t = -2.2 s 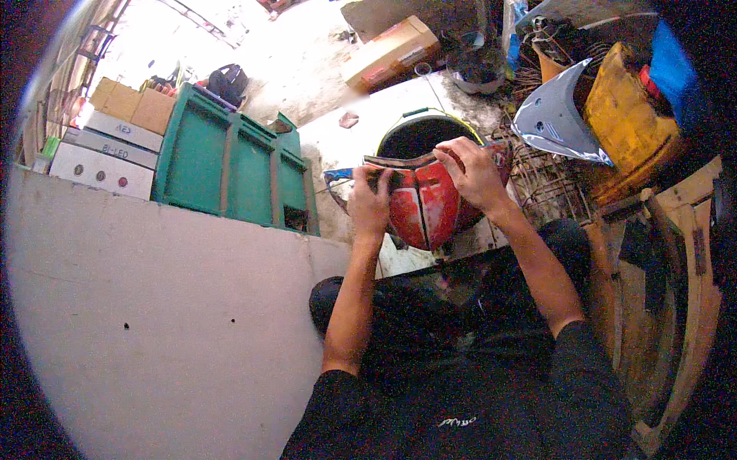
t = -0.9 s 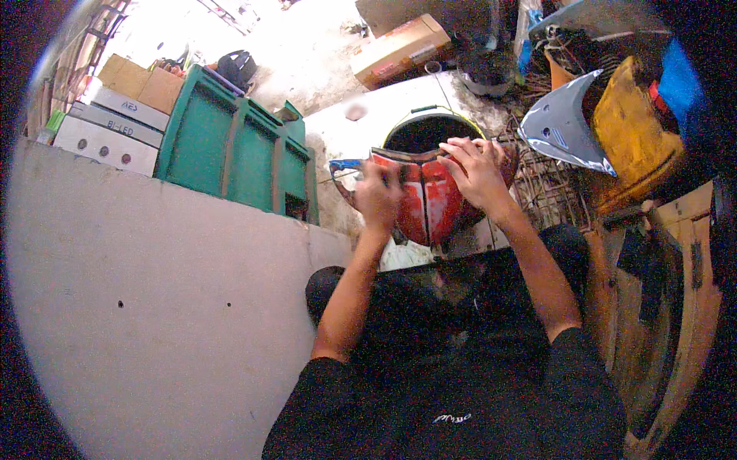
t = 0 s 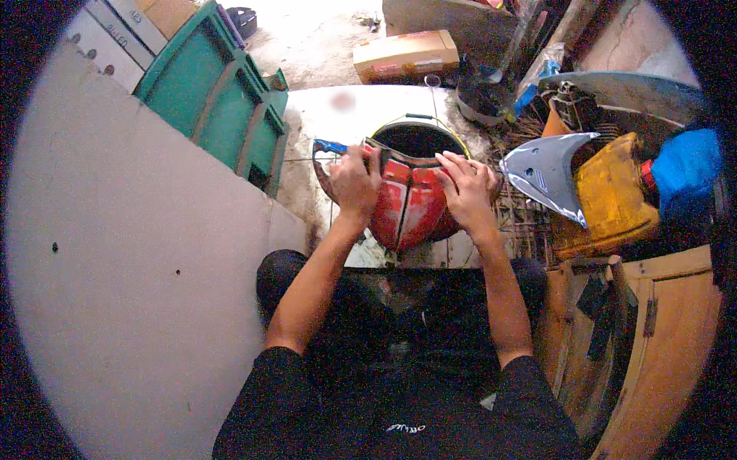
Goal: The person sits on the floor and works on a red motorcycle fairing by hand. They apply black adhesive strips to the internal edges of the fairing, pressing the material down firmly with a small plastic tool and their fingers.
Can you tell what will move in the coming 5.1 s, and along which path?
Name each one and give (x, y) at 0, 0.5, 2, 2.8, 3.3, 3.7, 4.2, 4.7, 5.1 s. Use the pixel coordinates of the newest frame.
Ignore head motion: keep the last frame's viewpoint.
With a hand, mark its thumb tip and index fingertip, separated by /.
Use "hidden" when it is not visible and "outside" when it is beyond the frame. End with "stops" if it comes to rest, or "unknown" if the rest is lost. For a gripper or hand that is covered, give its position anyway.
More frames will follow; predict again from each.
small black sandpaper-like piece: (377, 160) hidden (387, 158) (387, 203) (359, 206) (402, 227) (387, 226) (395, 232) (388, 229)
left hand: (380, 154)/(370, 162) (433, 211)/(431, 211) (388, 156)/(383, 158) (387, 197)/(375, 202) (355, 198)/(353, 206) (399, 219)/(389, 227) (390, 215)/(381, 226) (382, 221)/(375, 233) (380, 220)/(374, 231)

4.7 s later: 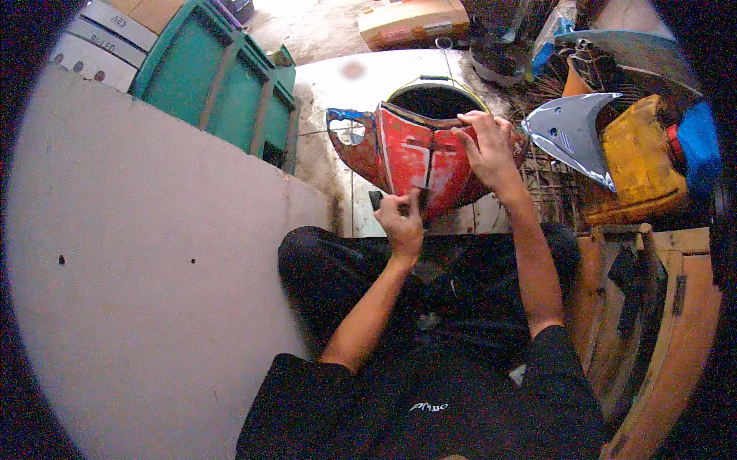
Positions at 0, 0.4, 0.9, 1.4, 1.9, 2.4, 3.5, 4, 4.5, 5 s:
small black sandpaper-like piece: (419, 199) (412, 196) (424, 201) (400, 192) (407, 207) (419, 195) (413, 209) (417, 189) (418, 208) (414, 186)
left hand: (405, 188)/(399, 201) (403, 187)/(398, 199) (419, 193)/(407, 199) (397, 181)/(388, 191) (404, 195)/(393, 204) (416, 183)/(405, 193) (411, 197)/(399, 207) (411, 177)/(401, 190) (415, 192)/(405, 205) (408, 172)/(400, 187)

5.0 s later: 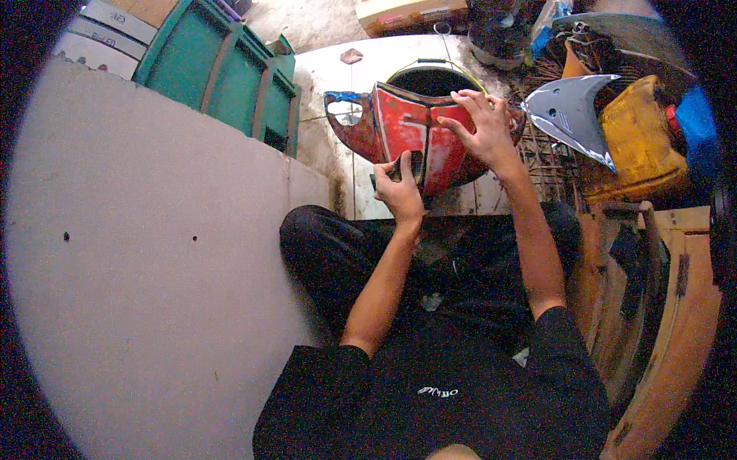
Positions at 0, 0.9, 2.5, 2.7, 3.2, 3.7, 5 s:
small black sandpaper-like piece: (412, 166) (408, 182) (408, 164) (411, 171) (408, 187) (403, 172) (410, 185)
left hand: (406, 152)/(398, 167) (403, 169)/(390, 176) (400, 154)/(370, 164) (400, 157)/(374, 168) (398, 175)/(371, 184) (395, 162)/(364, 174) (400, 173)/(369, 182)
right hand: (445, 123)/(455, 95) (442, 116)/(452, 92) (414, 125)/(416, 84) (423, 124)/(430, 86) (416, 129)/(427, 93) (418, 128)/(426, 93) (422, 127)/(429, 92)

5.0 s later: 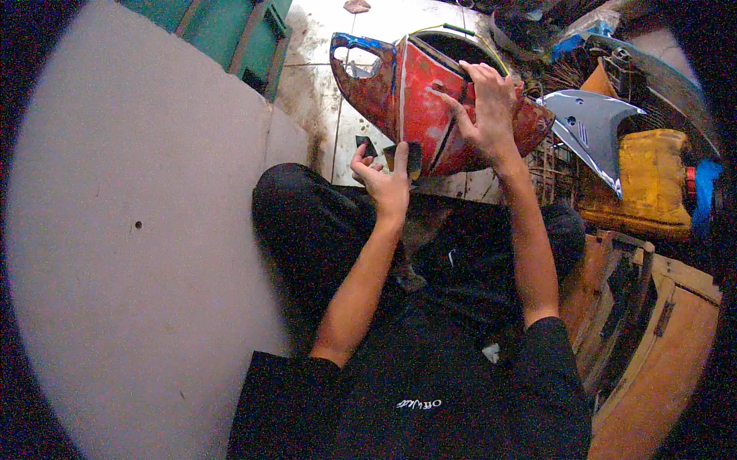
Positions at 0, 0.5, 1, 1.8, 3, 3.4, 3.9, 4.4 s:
small black sandpaper-like piece: (410, 159) (411, 155) (409, 143) (412, 155) (409, 93) (408, 108) (407, 115) (410, 97)
left hand: (404, 143)/(361, 146) (406, 141)/(388, 143) (402, 131)/(391, 137) (405, 141)/(395, 150) (404, 78)/(388, 86) (399, 94)/(387, 100) (402, 105)/(385, 102) (401, 89)/(389, 95)

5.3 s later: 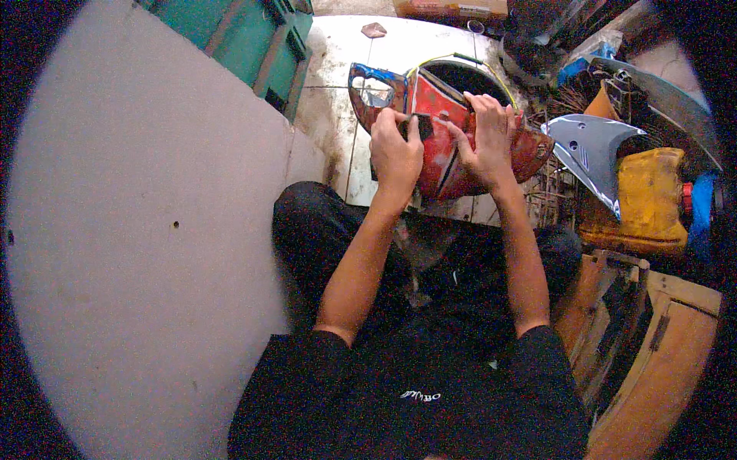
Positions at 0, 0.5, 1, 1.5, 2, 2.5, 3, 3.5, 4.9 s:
small black sandpaper-like piece: (421, 128) (424, 140) (425, 138) (418, 128) (423, 139) (452, 165) (445, 159) (416, 138) (421, 121)
left hand: (413, 120)/(403, 123) (418, 132)/(407, 135) (418, 131)/(407, 133) (410, 123)/(399, 124) (417, 132)/(406, 134) (445, 157)/(436, 158) (440, 154)/(431, 154) (408, 135)/(399, 135) (412, 117)/(408, 117)

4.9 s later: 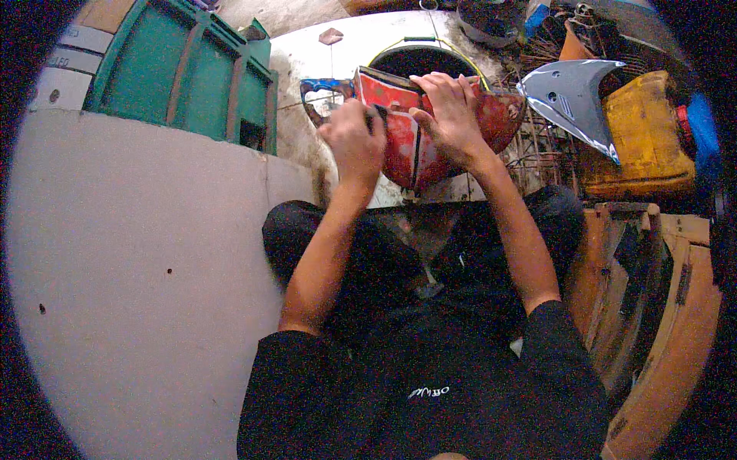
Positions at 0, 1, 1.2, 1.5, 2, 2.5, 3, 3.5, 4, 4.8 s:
small black sandpaper-like piece: (379, 115) (415, 143) (402, 137) (405, 140) (377, 110) (419, 138) (393, 118) (399, 120) (397, 123) (374, 107)
left hand: (369, 114)/(365, 115) (413, 142)/(409, 139) (392, 131)/(388, 131) (400, 138)/(396, 136) (375, 113)/(372, 116) (412, 134)/(405, 131) (395, 123)/(387, 122) (397, 119)/(389, 120) (395, 127)/(386, 126) (370, 105)/(364, 108)

